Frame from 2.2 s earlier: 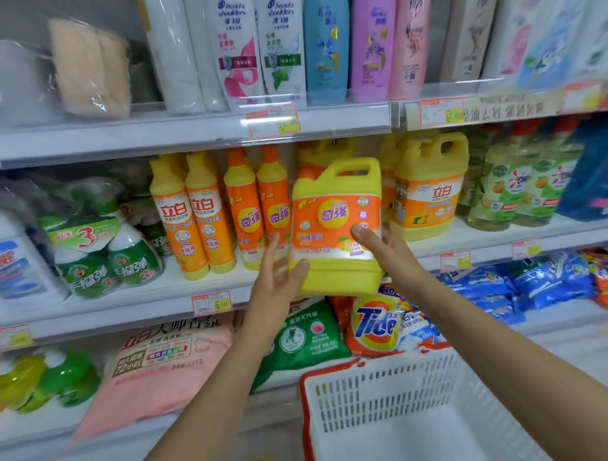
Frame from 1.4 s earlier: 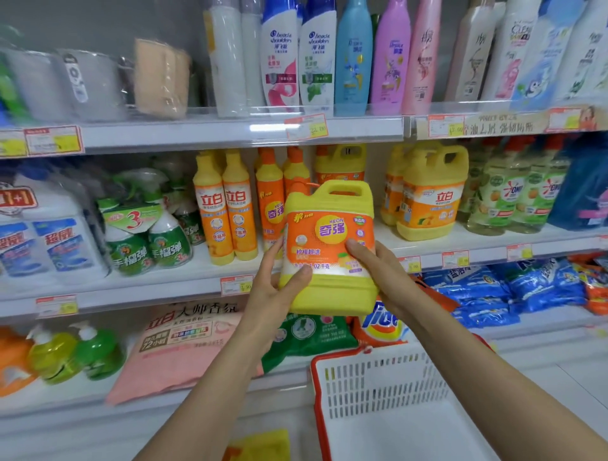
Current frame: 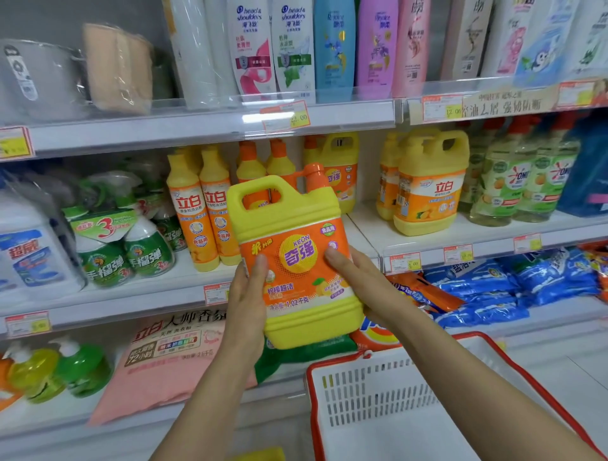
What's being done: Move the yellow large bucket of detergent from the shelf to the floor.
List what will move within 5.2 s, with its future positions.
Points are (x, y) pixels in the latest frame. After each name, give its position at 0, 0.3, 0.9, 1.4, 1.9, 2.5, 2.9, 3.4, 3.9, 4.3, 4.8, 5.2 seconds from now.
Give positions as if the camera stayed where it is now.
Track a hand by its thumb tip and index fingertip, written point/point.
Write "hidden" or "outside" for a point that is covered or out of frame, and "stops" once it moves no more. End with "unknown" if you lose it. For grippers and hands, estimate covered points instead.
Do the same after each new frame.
large yellow detergent jug with orange pump: (297, 261) (296, 258) (295, 299) (244, 321) (215, 396) (226, 428) (248, 425) stops
large yellow detergent jug with orange pump: (333, 173) (333, 173) (333, 173) (333, 173) (333, 173) (333, 173) (333, 173) (333, 173) (328, 162) (337, 152) (367, 152) (332, 252)
left hand: (266, 253)/(269, 245) (294, 252)/(264, 234) (300, 292)/(300, 276) (243, 315)/(227, 292) (214, 397)/(207, 367) (217, 429)/(214, 422) (219, 350)/(223, 345) (310, 264)/(303, 235) (311, 263)/(302, 235) (310, 262)/(302, 237) (326, 230)/(317, 229) (305, 255)/(310, 268)
right hand: (324, 251)/(314, 247) (304, 260)/(312, 251) (311, 265)/(304, 261) (270, 266)/(276, 239) (228, 365)/(240, 361) (236, 415)/(244, 406) (251, 326)/(250, 325) (340, 197)/(356, 190) (327, 190)/(343, 195) (333, 199)/(347, 201) (368, 211)/(368, 234) (355, 239)/(340, 246)

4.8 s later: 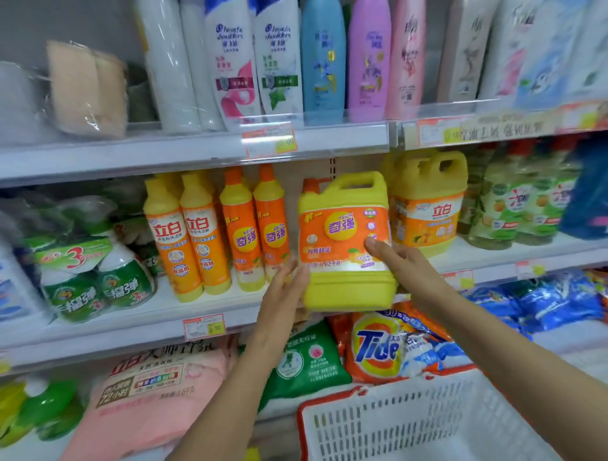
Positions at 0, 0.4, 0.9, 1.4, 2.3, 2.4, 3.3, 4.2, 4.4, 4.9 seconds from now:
large yellow detergent jug with orange pump: (345, 242) (324, 307) (292, 289) (324, 315) (317, 339) (317, 352) (313, 342) (335, 211) (326, 207) (321, 197)
left hand: (315, 266)/(306, 259) (292, 294)/(298, 307) (306, 315)/(269, 272) (332, 353)/(313, 300) (328, 357)/(297, 320) (341, 370)/(305, 333) (322, 342)/(284, 312) (310, 273)/(294, 234) (308, 272)/(293, 236) (299, 278)/(296, 249)
right hand: (362, 243)/(362, 264) (347, 277)/(331, 282) (304, 312)/(317, 269) (339, 286)/(309, 293) (322, 268)/(338, 257) (308, 280)/(334, 262) (333, 323)/(347, 250) (337, 216)/(363, 172) (329, 201)/(350, 165) (326, 199)/(351, 175)

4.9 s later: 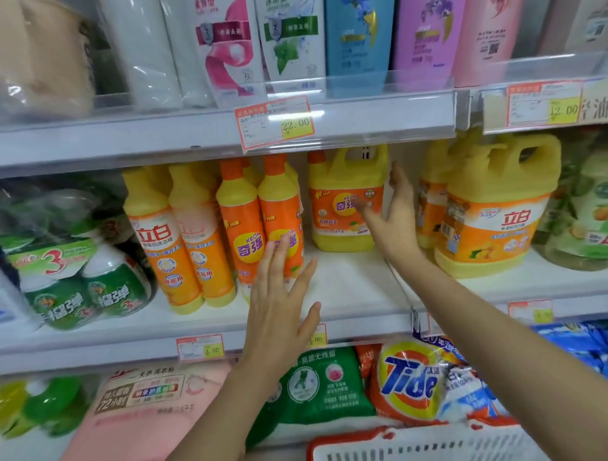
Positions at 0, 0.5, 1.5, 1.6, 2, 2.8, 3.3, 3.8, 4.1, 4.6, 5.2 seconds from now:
large yellow detergent jug with orange pump: hidden outside outside outside outside hidden hidden (460, 192) (420, 190) (451, 180) (451, 180)
large yellow detergent jug with orange pump: hidden outside outside outside outside outside (447, 415) (423, 358) (416, 353) (424, 359) (407, 262)
left hand: (314, 299)/(312, 262) outside outside outside outside (167, 439)/(140, 357) (377, 280)/(340, 220) (378, 249)/(349, 210) (374, 235)/(333, 209) (426, 397)/(384, 304) (396, 319)/(347, 240)
right hand: (354, 198)/(389, 166) outside outside/(196, 428) outside/(220, 456) outside (276, 378)/(303, 334) (442, 265)/(423, 248) (421, 232)/(406, 222) (410, 233)/(402, 219) (431, 233)/(440, 240) (428, 322)/(435, 236)

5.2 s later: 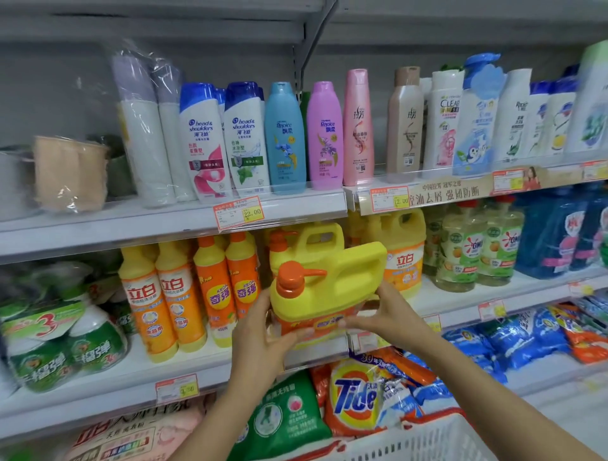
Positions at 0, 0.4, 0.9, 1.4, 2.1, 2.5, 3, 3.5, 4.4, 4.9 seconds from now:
large yellow detergent jug with orange pump: (326, 293) (319, 277) (316, 279) (304, 277) (295, 244) stops
large yellow detergent jug with orange pump: hidden hidden hidden hidden hidden outside outside (233, 418) (309, 282) (308, 279)
left hand: (319, 328)/(288, 283) (311, 303)/(286, 270) (309, 293)/(282, 268) (300, 295)/(270, 268) (249, 385)/(246, 353) outside outside outside/(199, 415) (304, 285)/(275, 259) (283, 322)/(271, 289)
right hand: (339, 328)/(342, 275) (329, 298)/(341, 261) (326, 291)/(337, 258) (313, 285)/(326, 264) (258, 371)/(267, 330) outside outside (257, 443)/(264, 350) (325, 289)/(335, 252) (321, 284)/(345, 245)

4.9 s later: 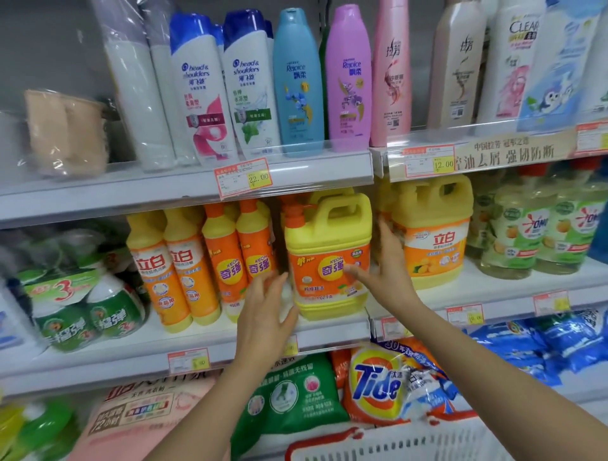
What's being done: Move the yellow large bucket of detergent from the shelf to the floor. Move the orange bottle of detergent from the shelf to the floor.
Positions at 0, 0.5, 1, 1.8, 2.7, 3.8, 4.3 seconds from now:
large yellow detergent jug with orange pump: (328, 257) (345, 249) stops
slim orange detergent bottle with orange cap: (257, 252) (256, 260) (259, 270) (247, 369) (200, 397) outside outside
left hand: (296, 303)/(284, 267) (234, 332)/(233, 283) (229, 327)/(224, 280) (231, 438)/(236, 392) (190, 440)/(209, 403) outside (188, 408)/(200, 371)
right hand: (340, 263)/(370, 219) (244, 257)/(272, 227) (241, 268)/(278, 259) (228, 359)/(286, 326) (193, 394)/(206, 353) outside (219, 390)/(225, 373)

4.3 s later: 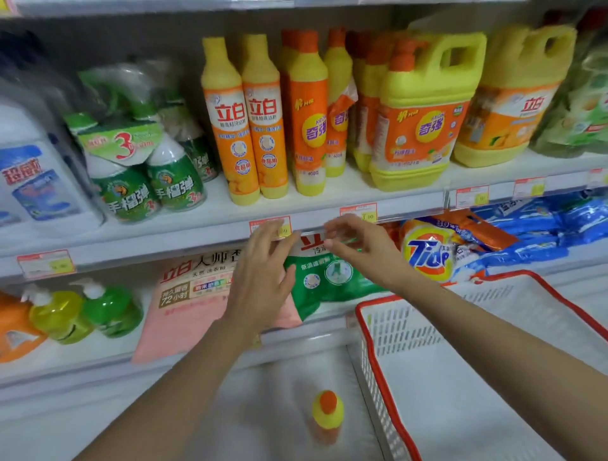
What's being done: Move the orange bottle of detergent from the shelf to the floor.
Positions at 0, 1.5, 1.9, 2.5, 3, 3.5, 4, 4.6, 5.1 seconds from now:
slim orange detergent bottle with orange cap: (328, 415) (328, 415) (328, 415) (328, 415) (328, 415) (324, 416) (336, 455) outside hidden
slim orange detergent bottle with orange cap: (309, 116) (324, 230) (316, 260) (296, 293) (270, 348) (287, 429) outside outside hidden
left hand: (289, 263)/(295, 230) (308, 269)/(320, 273) (321, 310)/(309, 297) (304, 338)/(280, 303) (289, 349)/(265, 315) (294, 445)/(285, 400) outside/(306, 439) (269, 402)/(280, 373) (302, 232)/(302, 193)
right hand: (325, 243)/(324, 230) (333, 201)/(341, 183) (317, 230)/(321, 217) (307, 229)/(299, 208) (256, 336)/(269, 303) (325, 412)/(316, 390) (341, 452)/(330, 437) (325, 428)/(312, 398) (333, 149)/(348, 132)

